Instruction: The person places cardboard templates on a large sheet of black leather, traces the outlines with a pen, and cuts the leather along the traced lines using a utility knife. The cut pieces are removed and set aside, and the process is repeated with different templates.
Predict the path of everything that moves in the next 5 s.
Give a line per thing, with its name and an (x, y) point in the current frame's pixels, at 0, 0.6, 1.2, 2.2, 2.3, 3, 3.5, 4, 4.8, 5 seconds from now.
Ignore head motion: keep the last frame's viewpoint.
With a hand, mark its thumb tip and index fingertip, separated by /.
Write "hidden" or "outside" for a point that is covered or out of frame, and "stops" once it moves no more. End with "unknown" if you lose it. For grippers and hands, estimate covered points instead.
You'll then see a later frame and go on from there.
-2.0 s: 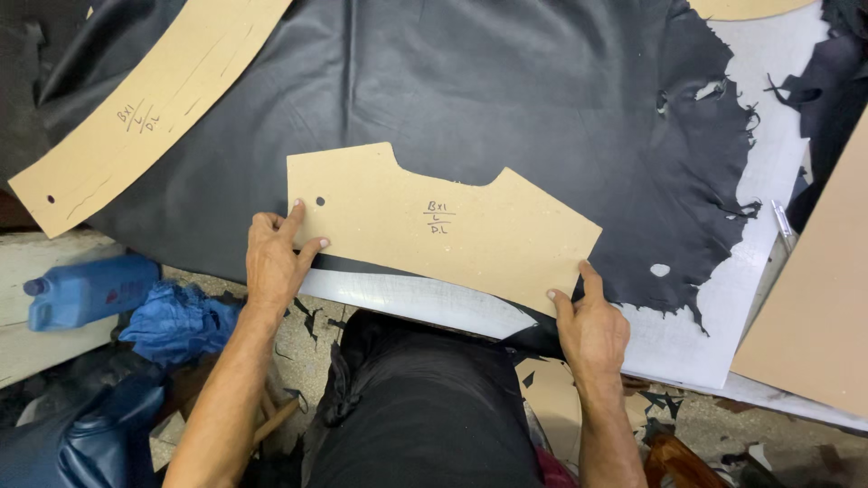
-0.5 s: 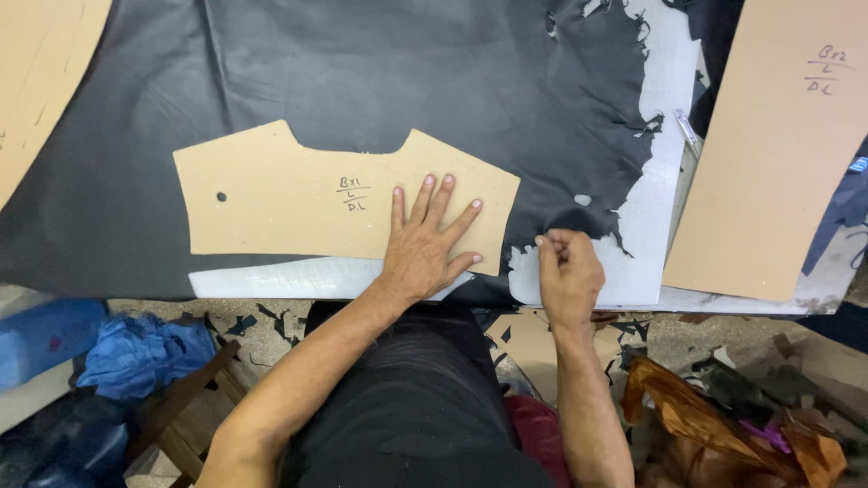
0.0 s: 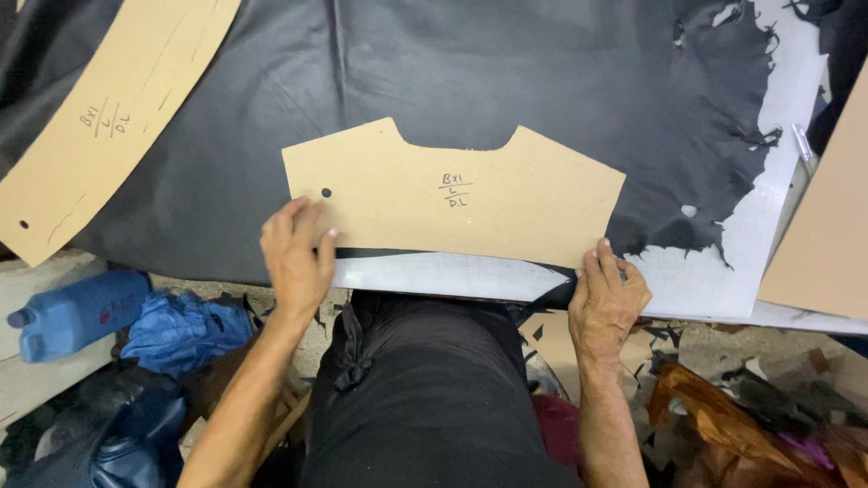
yoke-shaped cardboard template with neckline: (454, 198) (454, 205) (444, 188) (399, 186) (440, 187) (443, 173) (448, 187) (442, 188) (448, 204) (448, 204)
wide flared cardboard template marked Bx2: (830, 217) (830, 217) (830, 217) (830, 217) (830, 217) (830, 217) (830, 217) (830, 217) outside outside
left hand: (338, 233)/(328, 206) (324, 261)/(310, 230) (341, 232)/(329, 161) (334, 224)/(330, 153) (332, 224)/(330, 154) (342, 211)/(314, 161) (342, 223)/(306, 188) (343, 227)/(305, 190) (376, 231)/(337, 182) (389, 229)/(342, 173)
right hand: (585, 272)/(593, 254) (582, 268)/(590, 250) (583, 255)/(593, 240) (431, 347)/(431, 339) (547, 283)/(550, 279) (571, 251)/(577, 236) (577, 254)/(580, 240) (574, 255)/(579, 241) outside outside

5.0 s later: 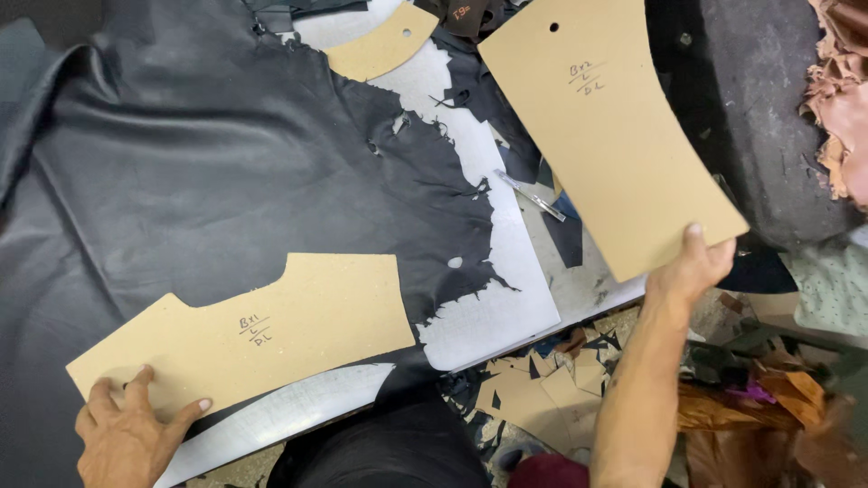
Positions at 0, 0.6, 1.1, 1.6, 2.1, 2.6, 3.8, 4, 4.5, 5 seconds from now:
wide flared cardboard template marked Bx2: (613, 133) (472, 128) hidden hidden hidden (426, 212) stops
slim metal utility knife: (532, 198) (554, 180) (269, 292) (178, 337) (259, 287) (264, 302) (329, 289) (331, 273) (329, 267) (415, 268)
left hand: (212, 403)/(149, 374) (183, 425)/(125, 386) (200, 411)/(145, 364) (211, 407)/(167, 371) (207, 417)/(159, 364) (197, 397)/(150, 343) (178, 409)/(132, 351) (181, 404)/(136, 347) (179, 403)/(135, 349) (169, 404)/(127, 355)
right hand: (688, 230)/(721, 213) (527, 209)/(524, 195) (225, 311)/(206, 307) (122, 364)/(80, 365) (223, 297)/(183, 298) (219, 325)/(189, 311) (296, 290)/(266, 285) (305, 266)/(274, 271) (309, 264)/(278, 257) (403, 278)/(376, 263)

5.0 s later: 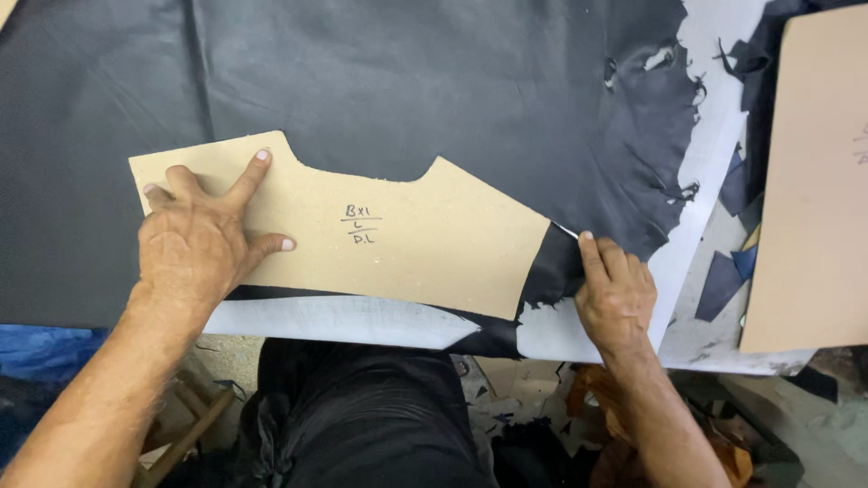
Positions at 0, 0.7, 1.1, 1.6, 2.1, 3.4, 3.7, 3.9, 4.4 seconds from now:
yoke-shaped cardboard template with neckline: (359, 233) (359, 233) (359, 233) (359, 233) (359, 233) (359, 233) (359, 233) (456, 263) (395, 245)
slim metal utility knife: (575, 235) (526, 344) (556, 370) (247, 228) (230, 232) (529, 331) (579, 355) (575, 337) (554, 322)
left hand: (292, 248)/(265, 165) (513, 302)/(538, 241) (514, 306)/(532, 266) (344, 180)/(334, 151) (346, 179)/(354, 168) (242, 215)/(328, 187) (268, 245)/(307, 175) (296, 253)/(296, 172) (232, 229)/(208, 172)
right hand: (598, 264)/(585, 231) (522, 352)/(530, 339) (568, 422)/(566, 395) (249, 242)/(251, 212) (237, 232)/(238, 213) (546, 356)/(526, 323) (580, 359)/(583, 342) (548, 330)/(580, 311) (555, 331)/(558, 319)

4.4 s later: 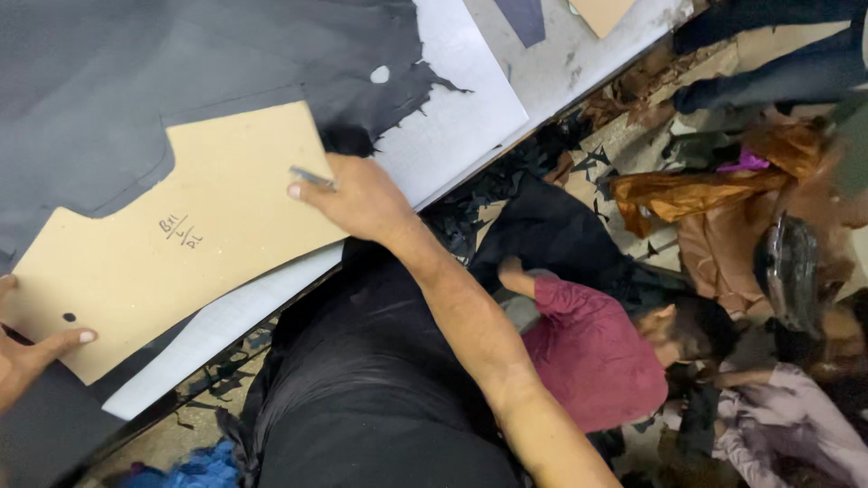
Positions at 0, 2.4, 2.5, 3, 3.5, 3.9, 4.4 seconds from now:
slim metal utility knife: (313, 179) (527, 247) (500, 226) (263, 109) (429, 56) (460, 45) (347, 88)
large black leather hide: (122, 68) (122, 68) (122, 68) (122, 68) outside outside outside
yoke-shaped black leather piece: hidden (180, 221) (165, 226) (76, 212) (254, 159) (307, 133) (237, 159)
left hand: (91, 326)/(38, 303) (75, 321)/(50, 324) (46, 318)/(24, 324) outside (84, 80)/(45, 20) (151, 197)/(114, 195) (215, 196)/(203, 193)
right hand: (310, 186)/(327, 174) (509, 238)/(507, 231) (489, 224)/(490, 218) (246, 128)/(283, 111) (395, 86)/(429, 96) (430, 61)/(456, 75) (317, 115)/(345, 80)

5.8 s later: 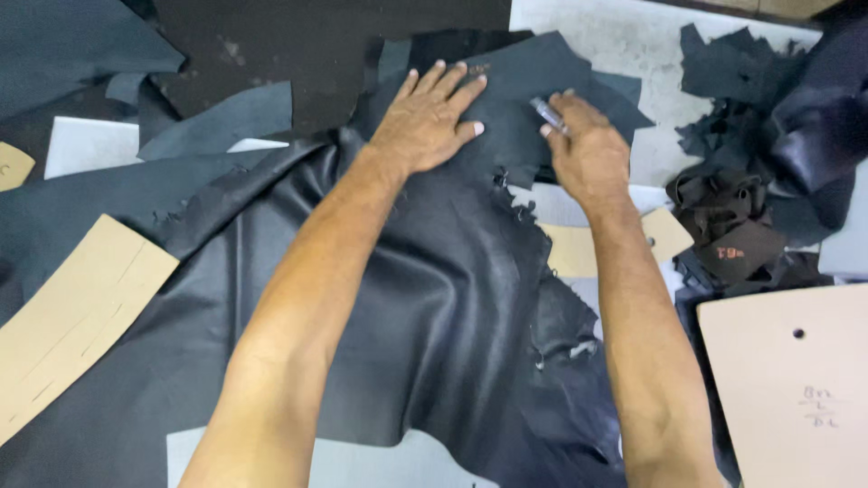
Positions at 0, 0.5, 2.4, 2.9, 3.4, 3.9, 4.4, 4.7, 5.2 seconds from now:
long curved cardboard template marked Bx1: (68, 319) (68, 319) outside outside stops
slim metal utility knife: (549, 115) outside hidden outside outside outside outside outside outside
large black leather hide: (393, 305) (393, 305) (393, 305) (352, 343) (334, 356) (295, 464) (289, 430) (303, 480) outside
yoke-shaped black leather piece: (522, 102) hidden (233, 446) stops
left hand: (480, 135)/(481, 77) (142, 481)/(136, 463) (8, 384)/outside outside (68, 485)/(58, 473) outside outside/(141, 465) (150, 437)/(124, 393) (314, 460)/(268, 411)
right hand: (552, 133)/(560, 104) outside unknown

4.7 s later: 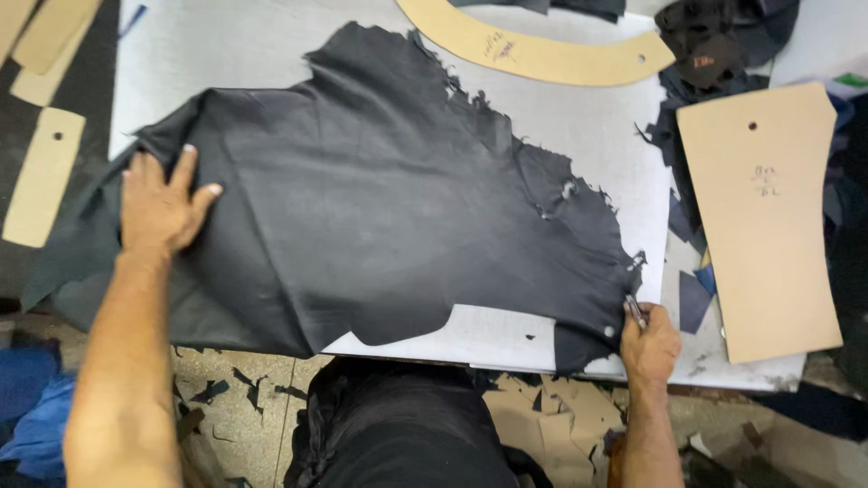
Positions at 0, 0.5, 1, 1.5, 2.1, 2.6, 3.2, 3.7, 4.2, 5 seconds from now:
wide flared cardboard template marked Bx2: (766, 224) (766, 224) (766, 224) (766, 224) (766, 224) (766, 224) (766, 224) (766, 224) (706, 208) (814, 194)
slim metal utility knife: (636, 312) (645, 317) (659, 263) (675, 283) stops
large black leather hide: (373, 217) (357, 214) (349, 212) (355, 197) (362, 231) (343, 219) (331, 209) (367, 217) stops
left hand: (219, 187)/(185, 147) (381, 202)/(337, 155) (606, 359)/(622, 307) (418, 293)/(428, 243) (346, 155)/(343, 103) (367, 99)/(340, 49) (362, 280)/(341, 232) (306, 258)/(276, 215) (288, 282)/(231, 248) (305, 279)/(253, 242)
right hand: (631, 304)/(644, 309) (637, 307)/(647, 317) (643, 279)/(667, 273) (440, 307)/(441, 261) (454, 187)/(463, 138) (458, 176)/(466, 127) (436, 204)/(458, 158) (572, 276)/(605, 243) (721, 280)/(740, 295) (844, 366)/outside

